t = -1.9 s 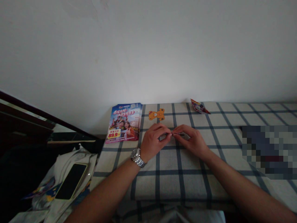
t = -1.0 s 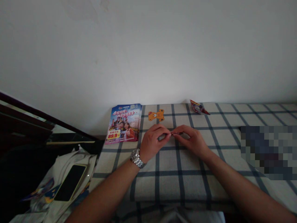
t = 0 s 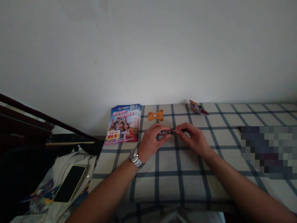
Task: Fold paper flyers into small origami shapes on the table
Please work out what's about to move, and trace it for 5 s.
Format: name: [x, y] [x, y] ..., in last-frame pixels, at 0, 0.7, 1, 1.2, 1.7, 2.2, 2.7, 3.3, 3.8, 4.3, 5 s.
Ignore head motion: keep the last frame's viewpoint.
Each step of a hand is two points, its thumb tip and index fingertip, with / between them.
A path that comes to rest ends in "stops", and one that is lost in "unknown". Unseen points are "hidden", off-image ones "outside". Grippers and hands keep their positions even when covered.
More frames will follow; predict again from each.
left hand: [170, 135]/[170, 131] [168, 133]/[169, 133] [168, 135]/[170, 134] [169, 136]/[171, 133] [165, 134]/[167, 133] [166, 131]/[167, 126] [169, 134]/[170, 122] [172, 138]/[172, 125] [171, 135]/[170, 124] [172, 135]/[169, 125] [171, 134]/[167, 126]
right hand: [177, 133]/[176, 132] [177, 133]/[176, 131] [175, 136]/[173, 134] [175, 135]/[174, 134] [174, 137]/[173, 135] [176, 132]/[178, 133] [174, 135]/[174, 133] [174, 135]/[172, 132] [173, 136]/[172, 131] stops

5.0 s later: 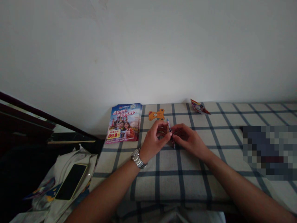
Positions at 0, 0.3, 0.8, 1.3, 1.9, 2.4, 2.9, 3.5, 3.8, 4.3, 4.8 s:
left hand: [172, 134]/[167, 126] [172, 134]/[168, 126] [172, 134]/[169, 126] [173, 135]/[169, 127] [172, 133]/[171, 124] [170, 131]/[171, 124] [170, 130]/[171, 124] [169, 129]/[170, 124] [170, 130]/[171, 126] [170, 135]/[165, 135] [168, 135]/[165, 136]
right hand: [173, 137]/[172, 131] [172, 139]/[171, 129] [172, 139]/[172, 128] [173, 139]/[172, 128] [177, 133]/[174, 127] [176, 132]/[175, 127] [177, 131]/[175, 127] [177, 130]/[175, 126] [177, 130]/[175, 126] [175, 133]/[175, 129] [175, 133]/[174, 130]

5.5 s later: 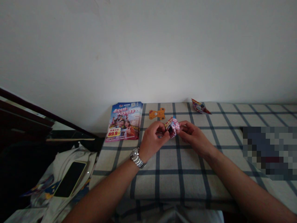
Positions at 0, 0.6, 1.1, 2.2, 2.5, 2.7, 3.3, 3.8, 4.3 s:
left hand: [169, 133]/[165, 133] [170, 129]/[164, 127] [168, 127]/[165, 124] [161, 127]/[163, 125] [162, 128]/[165, 127] [163, 129]/[166, 128] [166, 131]/[169, 131] [165, 132]/[169, 129] [166, 130]/[166, 130]

